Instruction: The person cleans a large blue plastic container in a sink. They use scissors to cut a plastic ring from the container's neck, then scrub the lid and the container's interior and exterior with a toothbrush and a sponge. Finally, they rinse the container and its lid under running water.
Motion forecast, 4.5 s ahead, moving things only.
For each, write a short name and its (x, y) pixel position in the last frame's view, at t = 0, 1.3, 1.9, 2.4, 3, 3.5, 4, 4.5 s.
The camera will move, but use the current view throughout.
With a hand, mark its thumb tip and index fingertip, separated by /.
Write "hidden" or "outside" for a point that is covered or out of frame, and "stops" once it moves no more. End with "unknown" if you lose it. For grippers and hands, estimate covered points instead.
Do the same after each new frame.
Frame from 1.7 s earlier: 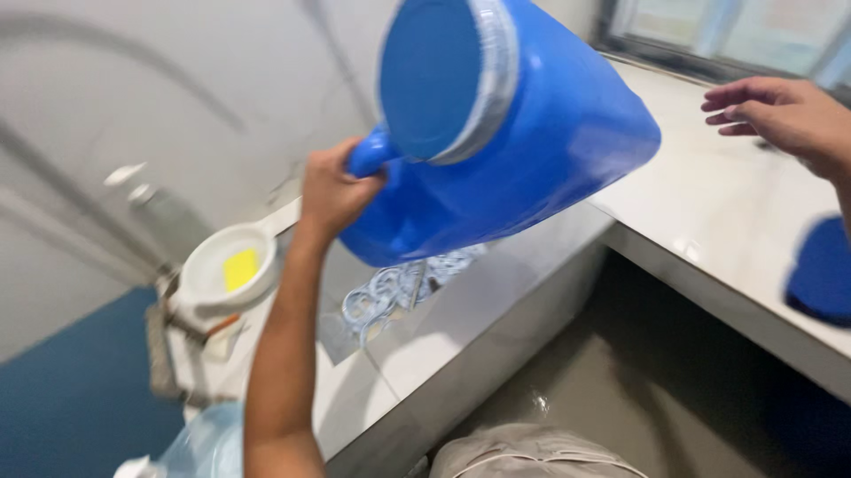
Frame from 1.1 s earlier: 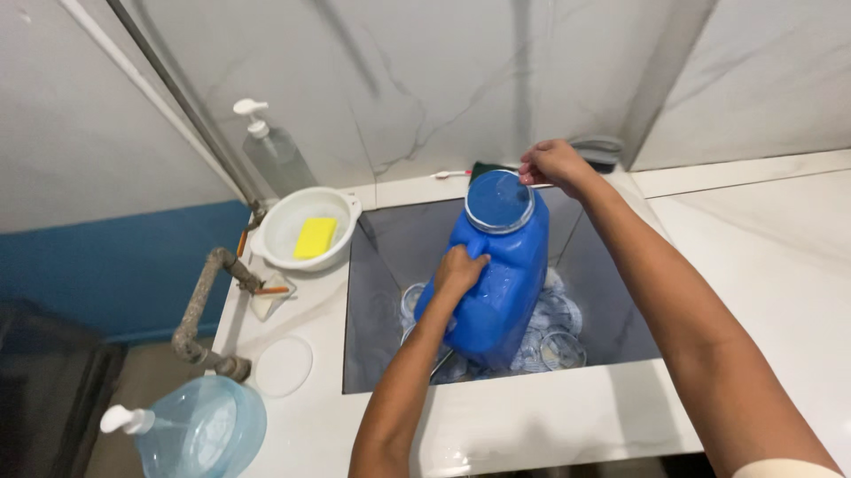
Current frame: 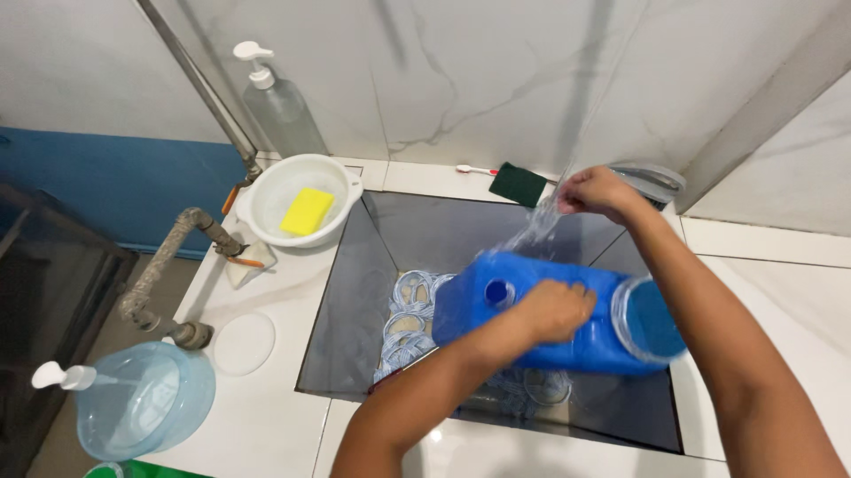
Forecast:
large blue plastic container: (545, 319) (546, 369) (543, 370) (533, 367) stops
large round blue lid: (653, 319) (659, 414) (653, 419) (645, 416) (637, 415) stops
small blue cap: (499, 292) (487, 380) hidden hidden (411, 322) (367, 315) (355, 328) hidden
green-handled scissors: hidden (541, 313) (540, 317) (552, 314) (482, 348) (384, 361) (378, 338) (330, 325)
printed plastic seal ring: (622, 321) (621, 406) (605, 428) (592, 422) (557, 413) stops
left hand: (571, 317)/(580, 302) (498, 392)/(481, 364) (480, 405)/(489, 376) (474, 401)/(487, 370) (427, 327)/(426, 314) (380, 319)/(384, 304) (370, 337)/(369, 317) (353, 328)/(351, 308)
right hand: (565, 188)/(560, 198) (533, 322)/(532, 314) (532, 329)/(542, 320) (542, 327)/(553, 318) (472, 355)/(467, 362) (394, 357)/(378, 391) (372, 343)/(387, 328) (343, 342)/(346, 328)

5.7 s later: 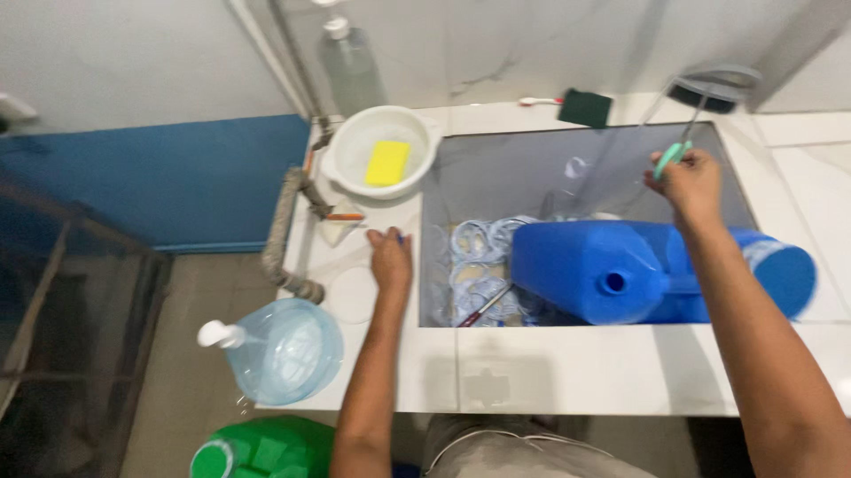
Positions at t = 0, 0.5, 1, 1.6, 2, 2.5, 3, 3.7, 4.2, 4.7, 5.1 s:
large blue plastic container: (638, 272) (621, 273) (531, 269) (508, 270) (519, 270) (526, 275) stops
large round blue lid: (782, 280) (721, 280) (600, 291) (572, 290) (580, 301) (586, 242) (678, 239) (708, 178) (667, 128) (617, 118) (597, 170)
green-handled scissors: (679, 146) (797, 237) (584, 239) (654, 205) (584, 247) (632, 261) (739, 199) (750, 118) (677, 159) (777, 153) (788, 155)
printed plastic seal ring: (755, 254) (710, 269) (676, 312) (633, 285) (584, 275) (602, 223) (735, 215) (780, 163) (636, 178) hidden hidden
left hand: (410, 236)/(399, 235) (624, 243)/(620, 230) (572, 291)/(540, 267) (552, 270)/(516, 277) (564, 276)/(525, 273) (561, 223)/(549, 207) (659, 206)/(641, 189) (700, 187)/(682, 174) (628, 163)/(613, 153) (588, 136)/(575, 128) (593, 140)/(597, 139)
right hand: (659, 159)/(665, 162) (772, 244)/(757, 249) (568, 252)/(570, 240) (645, 199)/(608, 201) (570, 249)/(555, 238) (631, 242)/(615, 281) (707, 190)/(684, 210) (710, 141)/(717, 133) (671, 170)/(686, 167) (785, 160)/(786, 156) (619, 115)/(607, 118)

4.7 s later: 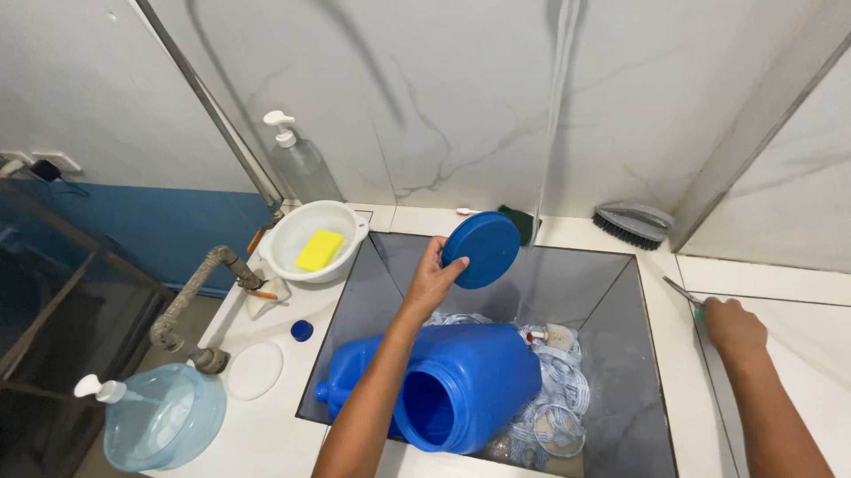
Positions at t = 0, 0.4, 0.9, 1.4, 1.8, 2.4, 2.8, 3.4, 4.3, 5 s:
large round blue lid: (481, 250) (525, 287) (437, 280) (380, 293) (377, 293) (413, 311) (411, 300) (413, 268) (435, 233) (465, 252)
red and white toothbrush: (468, 211) (468, 211) (473, 213) (389, 192) (390, 217) (392, 279) (433, 273) (457, 270) (454, 269) (456, 276)
left hand: (464, 259)/(459, 250) (524, 257)/(530, 256) (428, 265)/(435, 259) (376, 291)/(378, 277) (377, 289)/(381, 273) (385, 308)/(401, 298) (386, 298)/(411, 281) (387, 279)/(408, 251) (418, 252)/(427, 230) (406, 231)/(459, 227)
right hand: (706, 309)/(710, 306) (527, 241)/(518, 241) (487, 227)/(482, 221) (401, 200)/(396, 193) (370, 245)/(371, 243) (442, 289)/(418, 272) (469, 297)/(443, 271) (482, 297)/(467, 266) (465, 287)/(468, 260) (501, 314)/(479, 282)

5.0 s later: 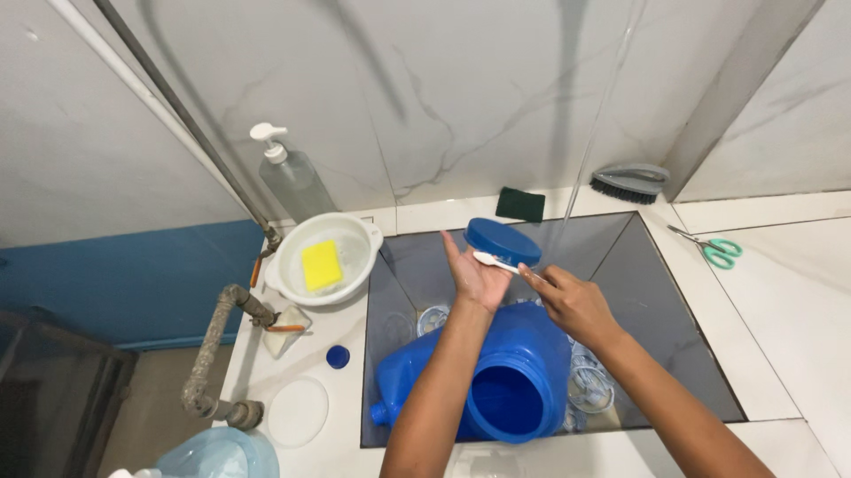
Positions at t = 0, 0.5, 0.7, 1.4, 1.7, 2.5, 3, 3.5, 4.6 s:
large round blue lid: (503, 242) (492, 250) (478, 243) (496, 256) (502, 258) (478, 269) (473, 295) (476, 295) (459, 250)
red and white toothbrush: (507, 267) (518, 266) (516, 272) (513, 280) (514, 288) (486, 275) (497, 272) (508, 266) (485, 283)
left hand: (437, 232)/(489, 218) (449, 247)/(487, 225) (451, 240)/(494, 221) (419, 238)/(486, 226) (411, 239)/(487, 231) (474, 302)/(477, 296) (449, 310)/(464, 296) (435, 310)/(460, 284) (410, 259)/(462, 230)
right hand: (555, 295)/(530, 268) (546, 301)/(530, 270) (543, 301)/(528, 268) (548, 314)/(529, 286) (557, 316)/(536, 292) (532, 292)/(508, 266) (550, 296)/(512, 269) (562, 299)/(530, 267) (517, 312)/(501, 284)

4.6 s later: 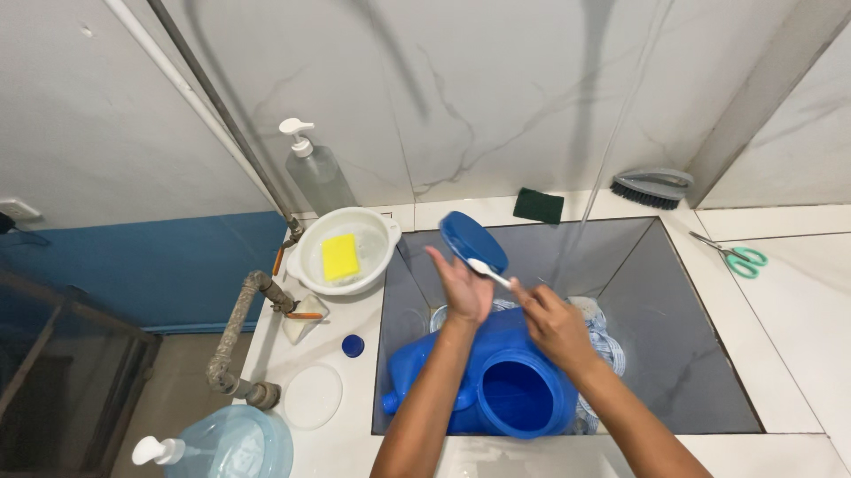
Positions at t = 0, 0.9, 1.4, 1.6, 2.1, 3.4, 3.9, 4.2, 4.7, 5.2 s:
large blue plastic container: (485, 374) (485, 374) (485, 374) (485, 374) (485, 374) (515, 326) (500, 315) (500, 312) (477, 320) (470, 321)
large round blue lid: (473, 243) (462, 272) (453, 262) (442, 277) (341, 344) (334, 350) stops
red and white toothbrush: (497, 276) (489, 259) (488, 268) (469, 311) hidden (361, 255) stops
yellow sponge: (340, 256) (340, 256) (340, 256) (340, 256) (340, 256) (514, 237) (507, 257) (502, 296) (493, 366) (471, 346)
left hand: (425, 250)/(477, 224) (419, 251)/(465, 247) (431, 246)/(461, 246) (439, 272)/(436, 245) (373, 356)/(352, 321) (510, 298)/(483, 297) (481, 276)/(466, 293) (480, 270)/(462, 278) (430, 287)/(428, 303) (415, 299)/(415, 320)
right hand: (528, 306)/(513, 277) (531, 270)/(506, 246) (520, 304)/(501, 278) (484, 324)/(472, 310) (364, 244)/(367, 239) (523, 235)/(520, 232) (506, 283)/(502, 271) (493, 325)/(481, 317) (495, 387)/(477, 377) (484, 354)/(475, 336)

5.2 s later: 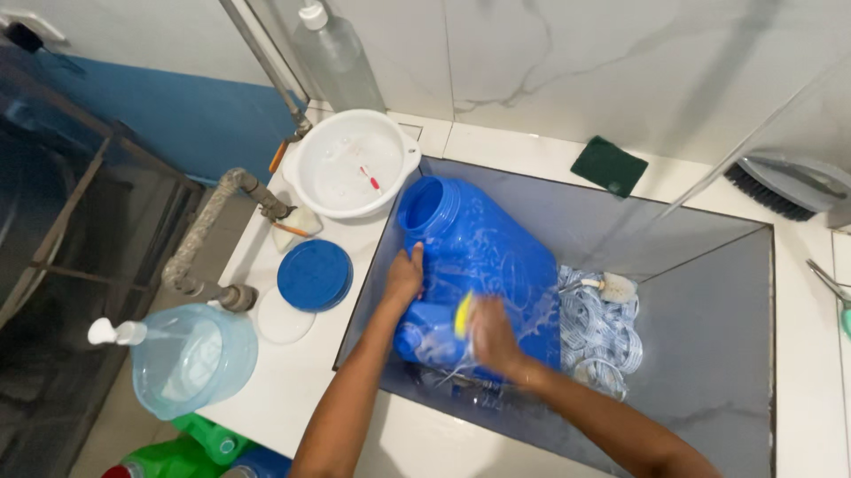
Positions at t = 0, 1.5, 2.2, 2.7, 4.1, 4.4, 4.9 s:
large blue plastic container: (479, 279) (514, 303) (507, 326) (509, 318) (530, 311) (539, 309) (560, 296)
yellow sponge: (464, 316) (582, 286) (519, 225) (582, 222) hidden (567, 320) (718, 250)
left hand: (419, 246)/(415, 266) (462, 248)/(459, 223) (495, 273)/(485, 240) (507, 290)/(500, 255) (532, 254)/(515, 223) (535, 232)/(523, 194) (590, 292)/(561, 261)
right hand: (476, 328)/(473, 307) (578, 287)/(571, 282) (528, 213)/(531, 207) (587, 220)/(573, 222) (522, 273)/(520, 254) (549, 352)/(570, 297) (718, 261)/(714, 242)

